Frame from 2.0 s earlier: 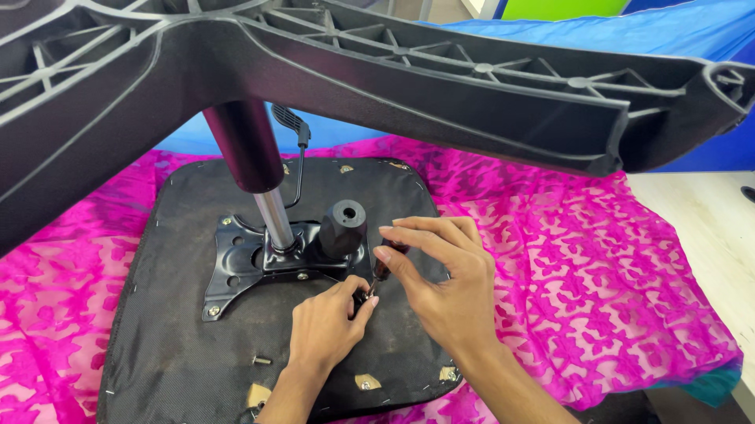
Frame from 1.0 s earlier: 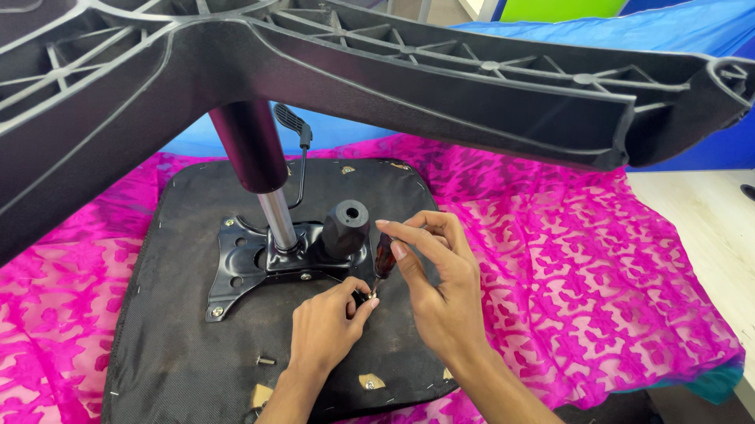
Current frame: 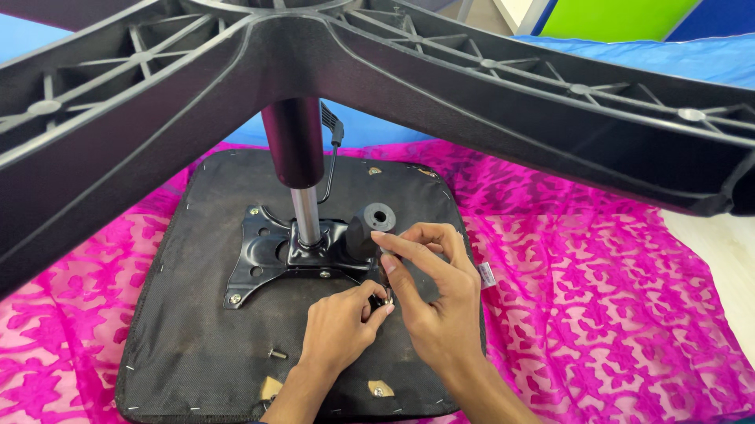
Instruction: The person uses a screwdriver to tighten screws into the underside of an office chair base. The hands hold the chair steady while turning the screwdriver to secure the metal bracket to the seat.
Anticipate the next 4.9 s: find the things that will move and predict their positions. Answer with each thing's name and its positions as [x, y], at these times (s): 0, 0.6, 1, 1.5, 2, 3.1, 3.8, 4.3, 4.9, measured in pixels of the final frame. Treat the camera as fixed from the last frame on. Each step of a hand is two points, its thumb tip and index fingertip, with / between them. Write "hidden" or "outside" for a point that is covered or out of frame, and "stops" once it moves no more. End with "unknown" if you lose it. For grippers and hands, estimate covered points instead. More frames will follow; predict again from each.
screwdriver with dark red handle and silver cap: [385, 271] [389, 267] [389, 269] [396, 258] [396, 265] [399, 269] [403, 257] stops
right hand: [389, 262]/[382, 233] [395, 259]/[390, 233] [393, 257]/[386, 229] [379, 266]/[389, 237] [376, 268]/[382, 249] [408, 260]/[403, 230] [401, 257]/[401, 228] [390, 265]/[399, 235] [397, 260]/[402, 230]

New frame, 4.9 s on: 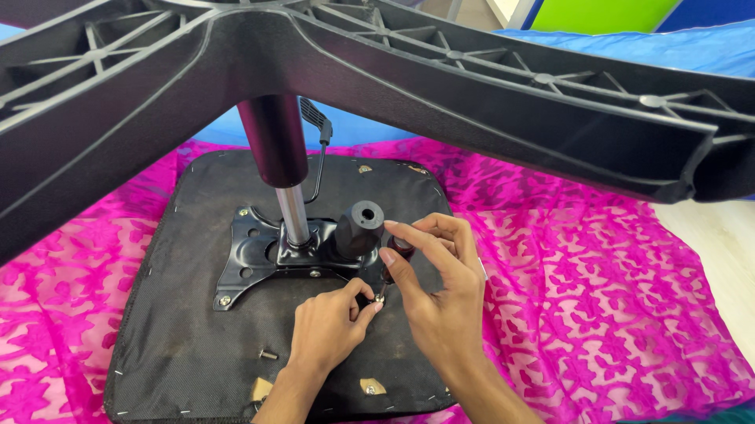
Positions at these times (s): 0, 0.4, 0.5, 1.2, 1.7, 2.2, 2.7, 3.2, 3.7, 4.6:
left hand: [378, 306]/[369, 299] [378, 307]/[368, 299] [378, 307]/[368, 299] [378, 308]/[368, 298] [378, 308]/[370, 298] [379, 307]/[370, 299] [379, 307]/[369, 299] [378, 308]/[369, 299] [380, 307]/[370, 298] [404, 287]/[393, 253]
right hand: [386, 257]/[390, 226] [385, 258]/[389, 224] [384, 258]/[389, 225] [382, 259]/[386, 226] [380, 261]/[385, 227] [377, 259]/[377, 226] [396, 252]/[388, 217] [396, 251]/[387, 219] [397, 252]/[386, 219] [405, 252]/[396, 217]

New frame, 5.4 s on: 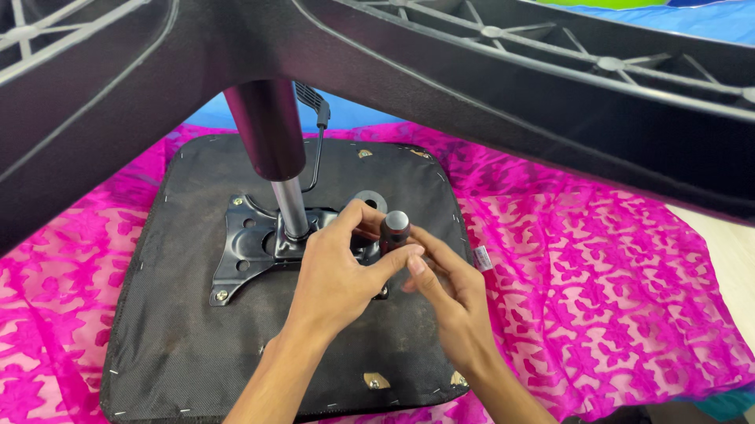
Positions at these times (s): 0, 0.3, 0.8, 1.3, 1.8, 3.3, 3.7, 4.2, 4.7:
screwdriver with dark red handle and silver cap: [393, 237] [407, 252] [404, 256] [408, 256] [411, 278] [409, 254] [418, 251] stops
left hand: [417, 251]/[390, 229] [428, 267]/[396, 246] [438, 254]/[452, 230] [456, 262]/[440, 241] [467, 279]/[451, 269] [454, 245]/[418, 243] [437, 245]/[444, 233] [443, 253]/[434, 235] [460, 261]/[437, 238]
right hand: [415, 262]/[410, 229] [394, 287]/[389, 267] [397, 284]/[391, 283] [398, 285]/[395, 260] [392, 280]/[398, 262] [406, 281]/[401, 260] [396, 276]/[399, 255] [392, 275]/[396, 255] [393, 274]/[397, 262]

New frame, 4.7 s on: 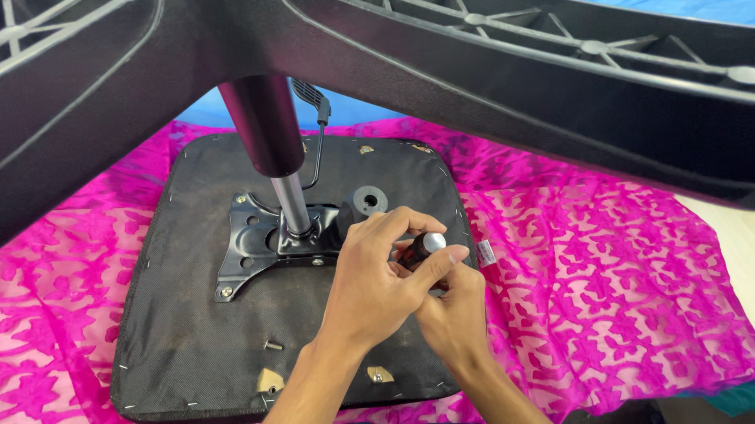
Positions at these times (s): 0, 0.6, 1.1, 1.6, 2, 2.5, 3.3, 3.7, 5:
screwdriver with dark red handle and silver cap: [421, 252] [420, 251] [415, 248] [414, 248] [434, 242] [408, 242] [403, 237] [408, 231] [396, 238]
left hand: [462, 256]/[439, 234] [449, 253]/[444, 239] [451, 254]/[426, 233] [453, 250]/[424, 235] [469, 247]/[445, 244] [445, 244]/[431, 250] [438, 239]/[434, 214] [433, 239]/[435, 209] [444, 240]/[419, 229]
right hand: [396, 270]/[400, 258] [397, 273]/[397, 262] [394, 272]/[397, 254] [399, 272]/[396, 259] [414, 266]/[411, 263] [400, 275]/[399, 275] [384, 276]/[387, 271] [385, 284]/[392, 276] [387, 287]/[388, 277]

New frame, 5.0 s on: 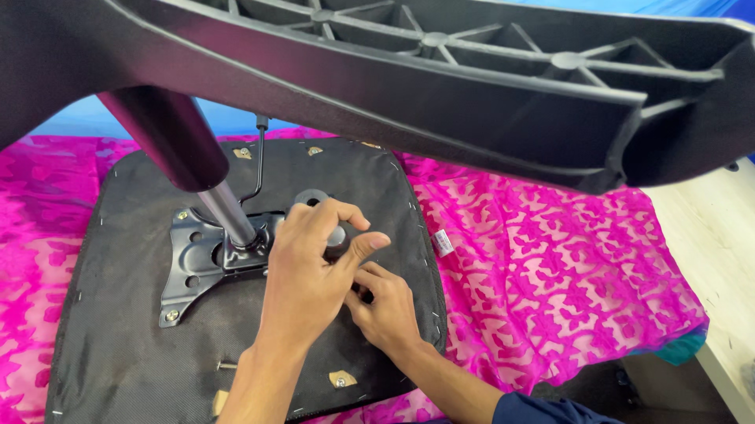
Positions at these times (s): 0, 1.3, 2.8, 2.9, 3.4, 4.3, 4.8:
left hand: [384, 241]/[359, 232] [376, 240]/[374, 220] [392, 232]/[342, 251] [397, 235]/[358, 250] [396, 226]/[367, 254] [360, 226]/[380, 226] [359, 219]/[336, 229]

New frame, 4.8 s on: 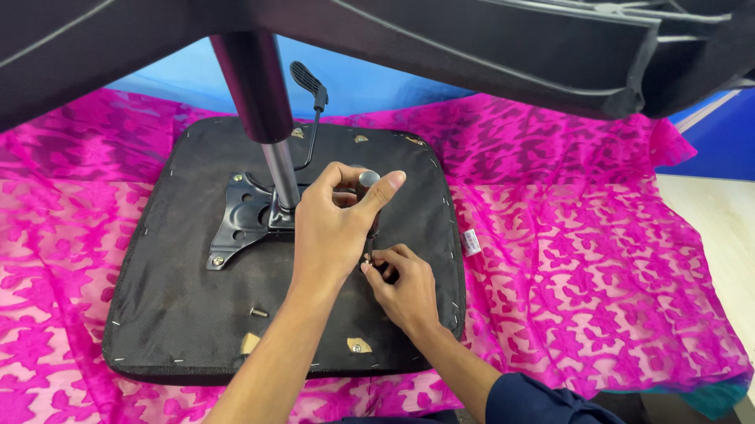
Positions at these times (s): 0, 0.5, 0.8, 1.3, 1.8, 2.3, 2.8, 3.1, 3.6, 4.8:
screwdriver with dark red handle and silver cap: [369, 206] [385, 202] [388, 197] [396, 197] [407, 198] [407, 198] [400, 201] [383, 199] [389, 204] [403, 204]
left hand: [398, 179]/[375, 190] [424, 199]/[398, 194] [415, 190]/[411, 176] [417, 189]/[427, 172] [436, 196]/[406, 184] [421, 187]/[418, 173] [431, 204]/[424, 185] [420, 198]/[409, 189] [414, 199]/[413, 193] [421, 203]/[423, 197]

